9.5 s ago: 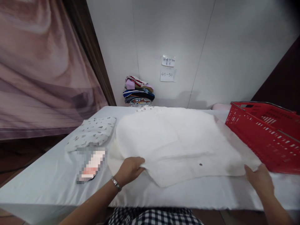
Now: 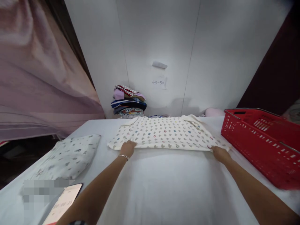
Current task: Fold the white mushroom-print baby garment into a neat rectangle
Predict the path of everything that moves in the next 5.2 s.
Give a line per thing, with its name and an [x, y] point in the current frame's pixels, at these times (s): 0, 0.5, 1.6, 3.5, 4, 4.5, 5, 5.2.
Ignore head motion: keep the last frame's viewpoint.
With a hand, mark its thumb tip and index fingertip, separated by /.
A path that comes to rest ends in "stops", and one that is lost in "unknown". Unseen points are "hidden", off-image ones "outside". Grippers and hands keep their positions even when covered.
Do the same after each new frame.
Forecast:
white mushroom-print baby garment: [168, 134] [167, 168] [156, 172] [159, 173] [152, 180] [150, 180] [150, 178] [150, 177]
left hand: [131, 148]/[136, 146] [98, 209]/[114, 195] [187, 203]/[192, 204] [162, 187]/[162, 182] [159, 201]/[158, 196] [157, 207]/[156, 201] [157, 208]/[157, 199] [157, 204]/[154, 191]
right hand: [215, 151]/[210, 150] [247, 217]/[235, 209] [204, 145]/[201, 139] [178, 203]/[172, 191] [178, 182]/[173, 175] [164, 212]/[157, 207] outside/[156, 212] [163, 218]/[158, 211]

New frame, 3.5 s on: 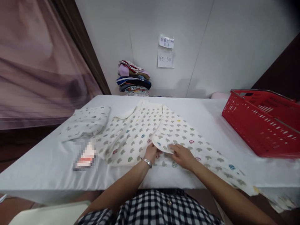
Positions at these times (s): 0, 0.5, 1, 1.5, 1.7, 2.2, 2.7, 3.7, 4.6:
white mushroom-print baby garment: [159, 136] [153, 138] [151, 138] [152, 137] [152, 136] [152, 137] [154, 138] [158, 140] [166, 144]
left hand: [161, 146]/[161, 143] [158, 152]/[157, 150] [156, 153]/[155, 151] [156, 154]/[156, 150] [156, 152]/[154, 146] [157, 136]/[159, 131] [161, 125]/[164, 121] [160, 125]/[163, 120] [174, 128]/[174, 128]
right hand: [172, 155]/[168, 149] [173, 139]/[170, 135] [161, 157]/[156, 154] [157, 164]/[155, 157] [160, 160]/[157, 157] [180, 150]/[175, 146] [195, 146]/[190, 140] [233, 136]/[227, 130] [271, 115]/[266, 110]

